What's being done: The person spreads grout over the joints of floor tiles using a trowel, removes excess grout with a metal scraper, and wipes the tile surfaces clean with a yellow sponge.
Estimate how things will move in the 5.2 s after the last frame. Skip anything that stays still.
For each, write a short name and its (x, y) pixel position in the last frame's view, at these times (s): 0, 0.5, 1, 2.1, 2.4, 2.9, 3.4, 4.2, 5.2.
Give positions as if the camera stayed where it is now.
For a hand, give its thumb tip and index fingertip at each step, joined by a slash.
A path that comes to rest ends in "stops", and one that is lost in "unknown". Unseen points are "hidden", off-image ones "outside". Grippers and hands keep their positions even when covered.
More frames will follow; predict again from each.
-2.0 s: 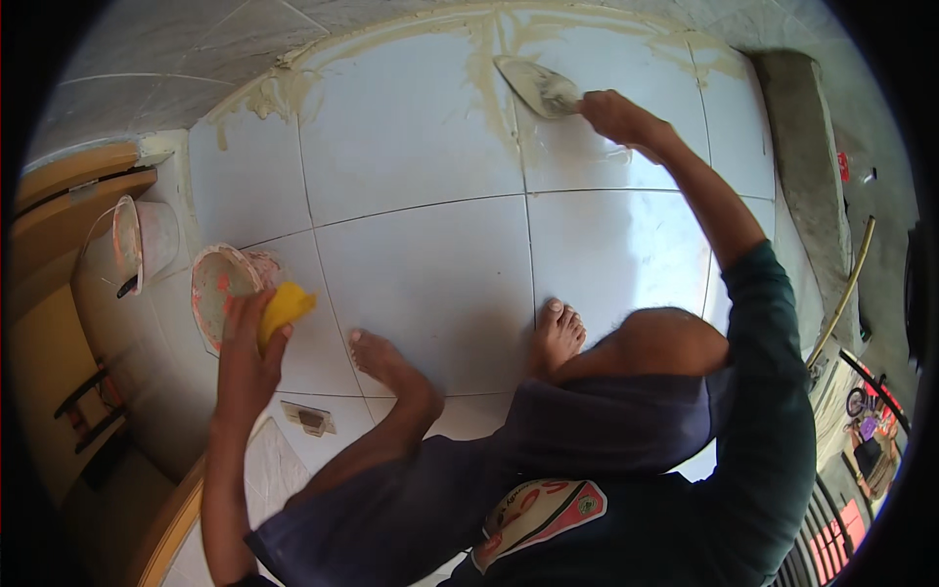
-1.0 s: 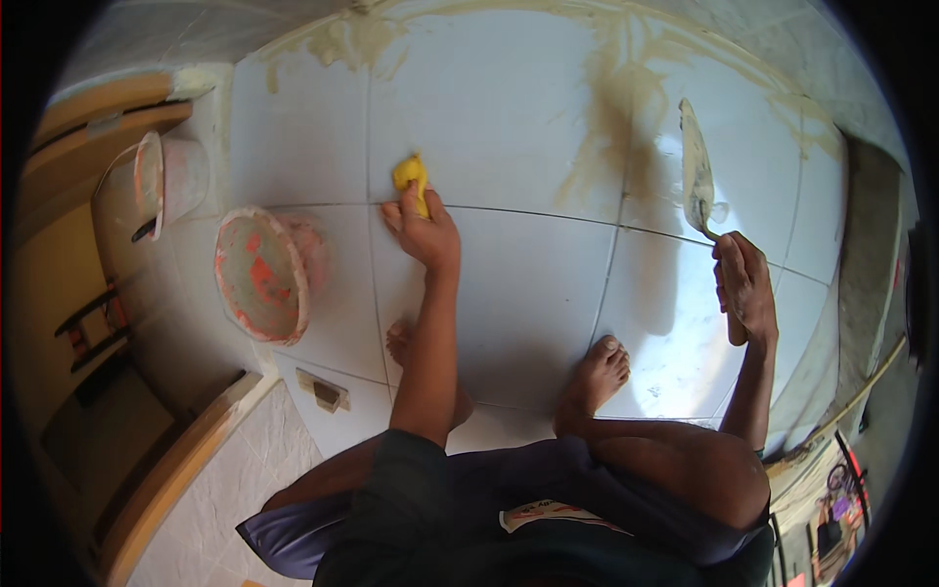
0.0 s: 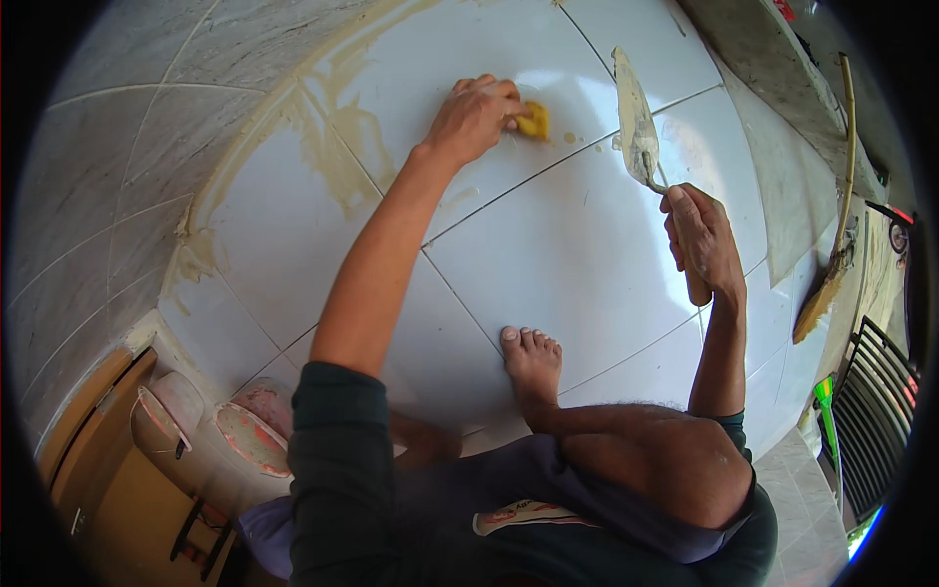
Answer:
metal trowel with wooden handle: (643, 151) (639, 169) (696, 178) (597, 147) (687, 151) (685, 163) (600, 73) outside (509, 27)
yellow sponge: (533, 120) (421, 243) (632, 127) (421, 186) (592, 87) (608, 75) (460, 47) (281, 309) (261, 424)
left hand: (507, 109)/(519, 105) (411, 267)/(411, 249) (611, 141)/(619, 131) (427, 202)/(418, 181) (601, 97)/(582, 84) (623, 72)/(606, 67) (477, 60)/(447, 21) (289, 318)/(278, 287) (265, 444)/(250, 414)
right hand: (673, 183)/(668, 218) (670, 202)/(663, 236) (719, 219)/(703, 247) (629, 177)/(623, 204) (708, 187)/(692, 214) (705, 197)/(691, 227) (619, 98)/(629, 125) outside/(632, 7) (532, 49)/(545, 63)

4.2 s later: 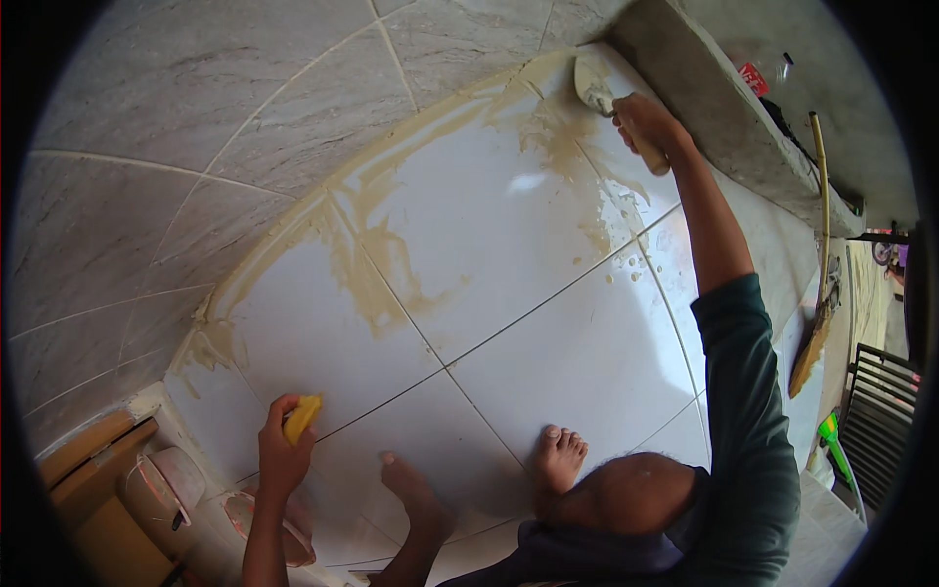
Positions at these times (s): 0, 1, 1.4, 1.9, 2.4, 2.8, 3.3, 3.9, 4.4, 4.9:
metal trowel with wooden handle: (596, 91) (511, 153) (495, 165) (433, 300) (450, 311) (466, 227) (436, 216) (338, 249) (225, 307) (300, 230)
yellow sponge: (301, 418) (277, 523) (270, 560) outside (359, 509) (364, 491) (363, 497) (364, 488) (362, 497) (366, 502)
left hand: (309, 428)/(297, 398) (281, 541)/(267, 512) (281, 578)/(263, 551) outside (369, 522)/(353, 496) (372, 503)/(360, 479) (370, 508)/(357, 485) (372, 501)/(360, 478) (373, 508)/(356, 488) (375, 515)/(359, 492)
right hand: (613, 106)/(617, 122) (531, 175)/(542, 188) (523, 170)/(538, 187) (471, 291)/(476, 288) (481, 305)/(507, 310) (498, 249)/(510, 251) (481, 239)/(492, 244) (354, 260)/(369, 267) (241, 309)/(251, 301) (321, 224)/(338, 217)

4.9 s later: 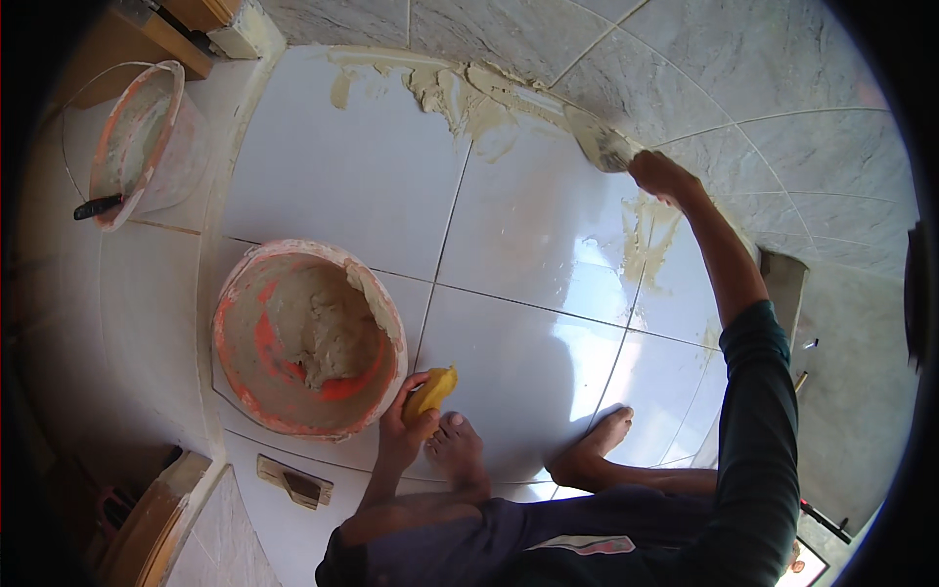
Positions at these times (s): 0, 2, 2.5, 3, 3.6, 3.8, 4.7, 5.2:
metal trowel with wooden handle: (609, 150) (458, 251) (455, 288) (509, 251) (438, 263) (417, 349) (432, 259) (443, 283)
yellow sponge: (431, 392) (241, 561) (245, 219) (469, 319) (372, 407) (353, 369) (328, 362) (333, 354)
left hand: (436, 413)/(426, 376) (251, 551)/(232, 545) (249, 243)/(230, 233) (469, 333)/(455, 318) (379, 417)/(361, 406) (365, 377)/(341, 367) (341, 370)/(316, 362) (344, 362)/(319, 354)
right hand: (636, 172)/(645, 183) (502, 301)/(500, 281) (501, 313)/(517, 328) (549, 264)/(559, 286) (510, 318)/(497, 311) (480, 370)/(477, 362) (481, 315)/(488, 311) (490, 340)/(494, 323)

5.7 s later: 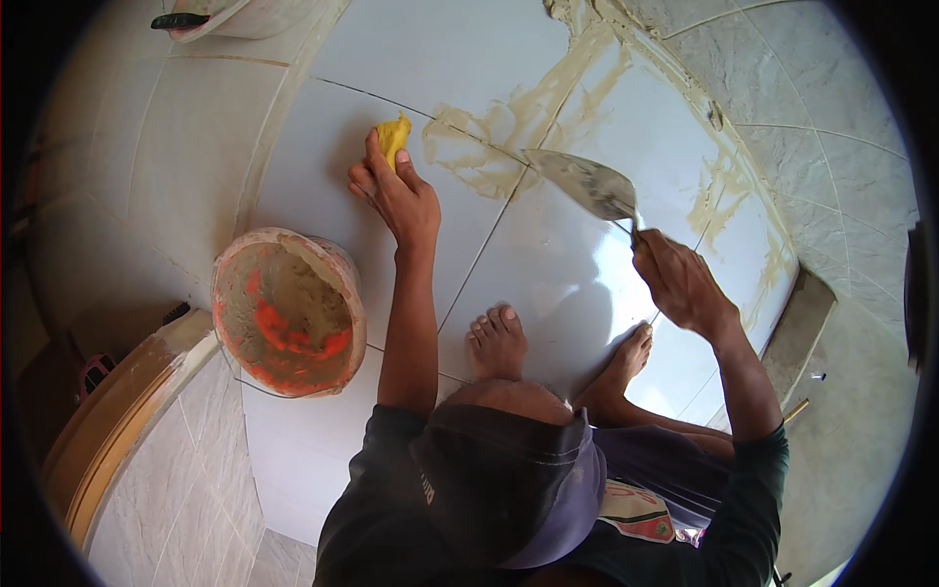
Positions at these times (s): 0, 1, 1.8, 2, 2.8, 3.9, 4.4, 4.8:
metal trowel with wooden handle: (603, 192) (444, 154) (422, 166) (520, 128) (417, 110) (353, 114) (601, 29) (537, 14)
yellow sponge: (392, 138) (411, 253) (402, 234) (394, 171) (411, 285) (426, 275) (416, 281) (405, 288)
left hand: (403, 158)/(374, 135) (411, 265)/(387, 246) (414, 236)/(390, 215) (404, 173)/(384, 163) (418, 294)/(401, 272) (433, 289)/(413, 267) (425, 290)/(405, 268) (414, 296)/(394, 275)
right hand: (642, 250)/(646, 245) (486, 202)/(485, 199) (478, 201)/(482, 191) (562, 160)/(567, 180) (457, 117)/(467, 135) (392, 127)/(405, 128) (624, 39)/(628, 65) (567, 18)/(584, 50)

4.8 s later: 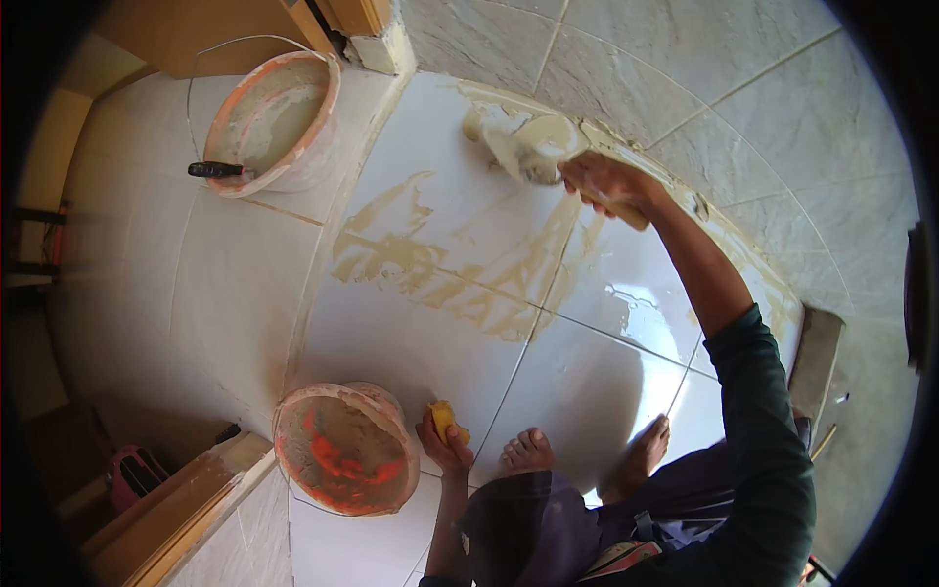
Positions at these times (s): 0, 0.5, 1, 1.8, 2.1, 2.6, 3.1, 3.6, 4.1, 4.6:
metal trowel with wooden handle: (531, 163) (473, 117) (469, 106) (666, 187) (728, 238) (742, 356) (777, 459) (777, 454) (767, 432) (741, 431)
yellow sponge: (443, 420) (451, 422) (451, 422) (428, 417) (425, 409) (572, 320) (701, 335) (700, 340) (738, 426) (700, 441)
left hand: (452, 426)/(432, 408) (463, 428)/(440, 412) (464, 431)/(440, 414) (444, 422)/(418, 407) (441, 416)/(419, 400) (581, 330)/(567, 300) (701, 353)/(707, 343) (697, 351)/(703, 342) (739, 427)/(737, 419) (704, 447)/(696, 432)
right hand: (558, 163)/(575, 190) (503, 121)/(515, 135) (488, 111)/(502, 123) (696, 213)/(693, 217) (739, 261)/(740, 272) (757, 382)/(743, 400) (784, 490)/(762, 503) (778, 483)/(760, 492) (767, 452)/(752, 459) (746, 448)/(740, 457)

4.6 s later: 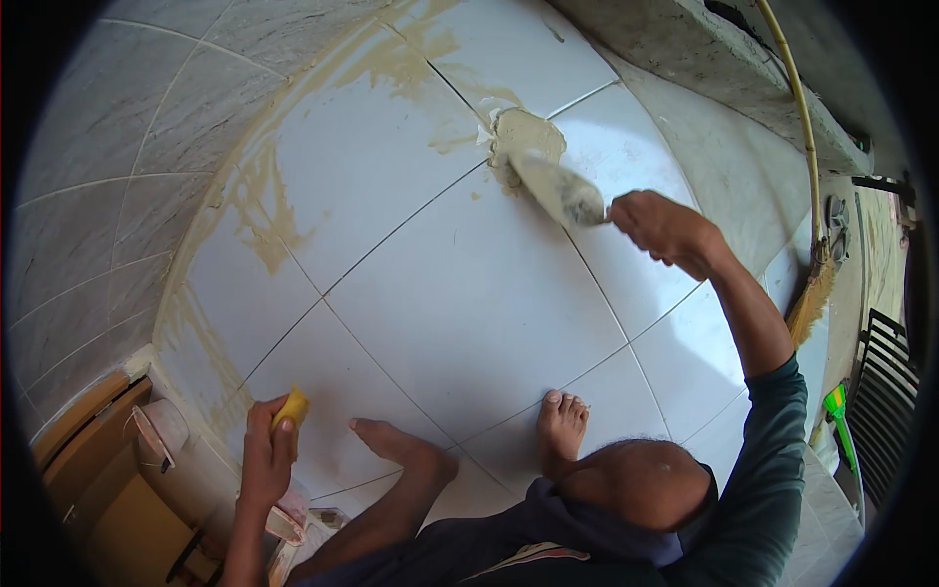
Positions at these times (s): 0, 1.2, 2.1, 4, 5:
metal trowel with wooden handle: (572, 198) (721, 143) (698, 162) (637, 176) (604, 137)
yellow sponge: (291, 414) (627, 76) (615, 80) (338, 304) (336, 309)
left hand: (293, 418)/(296, 401) (614, 90)/(623, 78) (605, 81)/(605, 82) (340, 305)/(339, 290) (338, 309)/(336, 295)
right hand: (616, 206)/(630, 225) (749, 187)/(740, 217) (729, 202)/(722, 238) (669, 202)/(682, 219) (638, 166)/(645, 193)

